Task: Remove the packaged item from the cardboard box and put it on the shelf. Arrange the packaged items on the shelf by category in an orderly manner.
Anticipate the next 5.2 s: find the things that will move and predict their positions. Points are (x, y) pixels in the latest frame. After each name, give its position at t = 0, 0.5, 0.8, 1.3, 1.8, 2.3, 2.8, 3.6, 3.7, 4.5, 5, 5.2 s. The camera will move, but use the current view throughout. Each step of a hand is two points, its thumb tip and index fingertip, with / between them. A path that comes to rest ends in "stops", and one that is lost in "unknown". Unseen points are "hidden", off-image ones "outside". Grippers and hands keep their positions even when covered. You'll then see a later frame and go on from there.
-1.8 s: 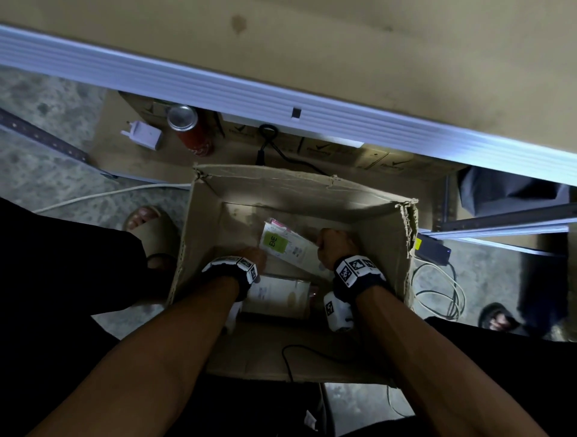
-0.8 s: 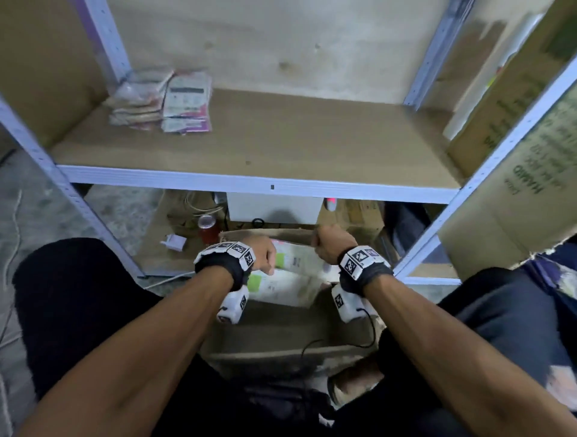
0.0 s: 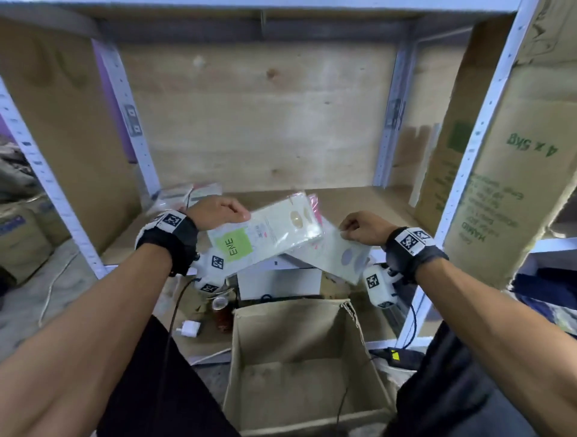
green packet with lavender sock liners: (332, 250) (298, 215) (275, 203) (228, 192) (211, 197) (216, 194) (248, 192) (285, 210) (287, 214) (297, 213) (307, 212) (308, 218)
white packets with green ENE label: (264, 234) (242, 206) (222, 197) (170, 193) (172, 199) (174, 194) stops
left hand: (250, 217)/(248, 217) (222, 204)/(221, 206) (205, 194)/(204, 195) (152, 188)/(153, 192) (155, 197)/(157, 202) (161, 186)/(154, 188) (233, 170)/(235, 182) (269, 191)/(270, 192) (271, 193)/(270, 195) (269, 188)/(271, 196) (298, 217)/(293, 211) (298, 220)/(292, 216)
right hand: (343, 234)/(342, 230) (313, 215)/(312, 215) (290, 204)/(288, 206) (240, 191)/(239, 194) (217, 193)/(220, 195) (216, 195)/(218, 198) (260, 193)/(257, 190) (302, 202)/(304, 200) (305, 208)/(304, 206) (314, 206)/(313, 206) (317, 214)/(321, 215) (321, 222)/(325, 224)

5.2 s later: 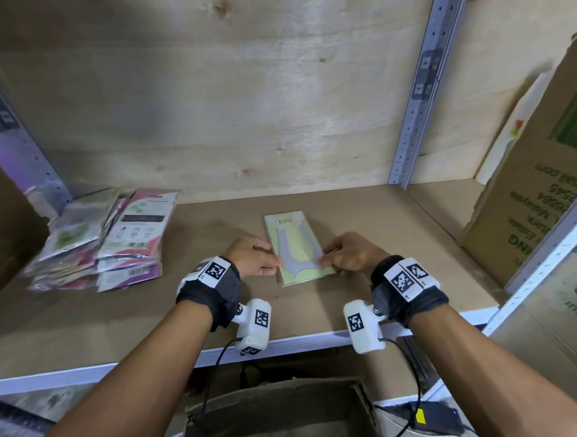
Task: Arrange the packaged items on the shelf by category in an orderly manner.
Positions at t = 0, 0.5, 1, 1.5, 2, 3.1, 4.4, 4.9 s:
green packet with lavender sock liners: (298, 247) (320, 236) (365, 219) (376, 214) stops
pink packet of black stockings: (139, 223) (139, 223) (139, 223) (139, 223) (139, 223) (143, 228) (270, 237) (290, 255)
left hand: (282, 263)/(273, 250) (316, 247)/(304, 236) (372, 225)/(358, 218) (370, 219)/(364, 212) (251, 230)/(251, 231) (97, 234)/(101, 237) (240, 223)/(244, 223) (228, 215)/(232, 228)
right hand: (318, 263)/(324, 263) (340, 242)/(343, 241) (388, 226)/(389, 222) (400, 222)/(398, 218) (324, 241)/(319, 238) (152, 254)/(156, 254) (298, 236)/(300, 229) (323, 244)/(315, 235)

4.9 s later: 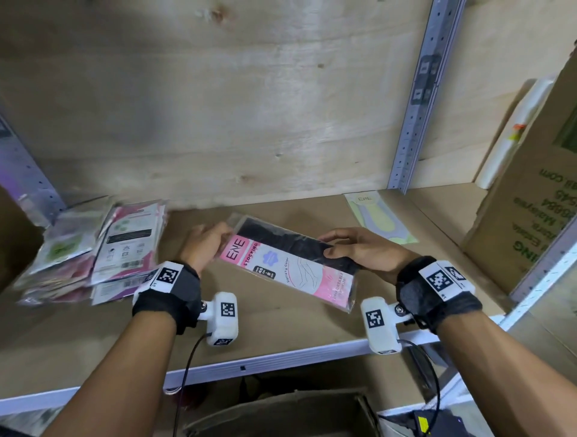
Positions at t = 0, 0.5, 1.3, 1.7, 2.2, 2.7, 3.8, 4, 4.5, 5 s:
pink packet of black stockings: (290, 263) (287, 264) (301, 233) (305, 241) (319, 226) (326, 227) stops
pink packet of black stockings: (129, 241) (129, 241) (129, 241) (129, 241) (129, 241) (129, 241) (125, 241) (129, 242) (194, 248) (229, 237)
left hand: (227, 223)/(231, 237) (225, 216)/(228, 243) (293, 258)/(288, 247) (298, 265)/(291, 250) (318, 249)/(311, 232) (318, 246)/(312, 233) (85, 235)/(83, 231) (84, 237)/(83, 233) (159, 238)/(162, 242) (204, 231)/(207, 231)
right hand: (325, 252)/(316, 243) (330, 260)/(323, 256) (321, 250)/(324, 245) (329, 257)/(330, 253) (343, 239)/(344, 235) (349, 236)/(348, 234) (130, 249)/(141, 256) (135, 270)/(147, 263) (216, 256)/(218, 250) (257, 272)/(256, 254)

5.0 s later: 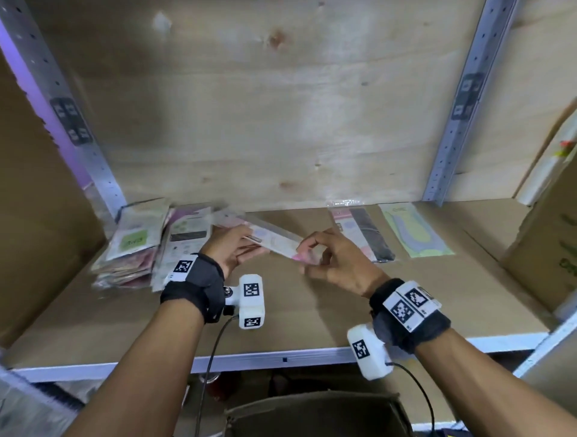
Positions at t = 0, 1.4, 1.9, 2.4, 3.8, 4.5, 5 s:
pink packet of black stockings: (272, 239) (330, 276) (314, 265) (304, 262) (349, 218) (365, 233) (357, 226)
left hand: (251, 232)/(254, 231) (276, 218)/(269, 250) (263, 211)/(278, 233) (258, 208)/(274, 232) (334, 247)/(332, 237) (358, 255)/(348, 246) (308, 233)/(304, 232)
right hand: (302, 271)/(301, 255) (350, 255)/(353, 267) (336, 246)/(343, 261) (328, 243)/(335, 258) (373, 242)/(363, 229) (387, 249)/(383, 245) (378, 234)/(368, 233)

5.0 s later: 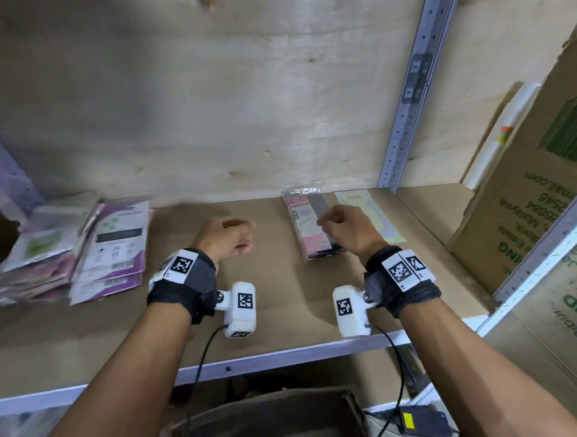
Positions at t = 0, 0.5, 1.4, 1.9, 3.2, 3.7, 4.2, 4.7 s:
purple packet of beige stockings: (114, 241) (114, 241) (172, 232) (212, 237) (271, 270) (257, 266) (252, 268) (249, 250)
left hand: (253, 226)/(250, 226) (100, 237)/(103, 238) (128, 227)/(136, 237) (191, 221)/(200, 229) (195, 224)/(196, 248) (182, 210)/(169, 242) (172, 214)/(174, 241) (136, 209)/(172, 228)
right hand: (328, 224)/(318, 224) (194, 257)/(186, 259) (196, 233)/(200, 240) (257, 241)/(253, 242) (300, 262)/(293, 253) (292, 261)/(283, 253) (288, 263)/(280, 255) (278, 250)/(276, 241)

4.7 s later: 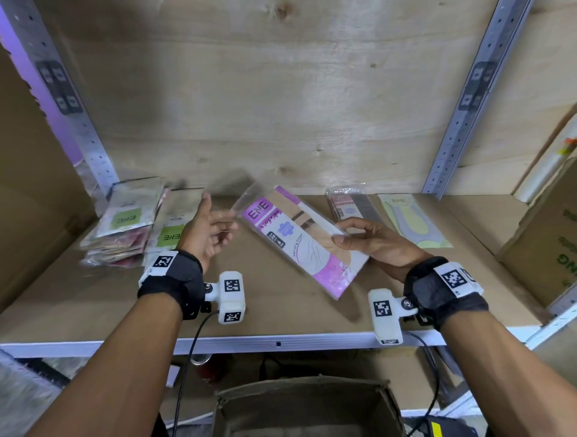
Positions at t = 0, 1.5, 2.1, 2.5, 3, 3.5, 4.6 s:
purple packet of beige stockings: (303, 240) (297, 230) (304, 226) (305, 220) stops
green packet with pink sock liners: (174, 224) (174, 224) (174, 224) (174, 224) (174, 224) (176, 222) (272, 229)
left hand: (209, 193)/(235, 213) (295, 249)/(286, 243) (297, 242)/(292, 236) (253, 225)/(248, 223) (165, 212)/(166, 213) (130, 223)/(126, 225) (259, 217)/(255, 224)
right hand: (334, 240)/(330, 233) (307, 253)/(318, 232) (312, 250)/(320, 233) (298, 244)/(294, 241) (212, 223)/(213, 227) (188, 244)/(198, 232) (288, 241)/(291, 239)

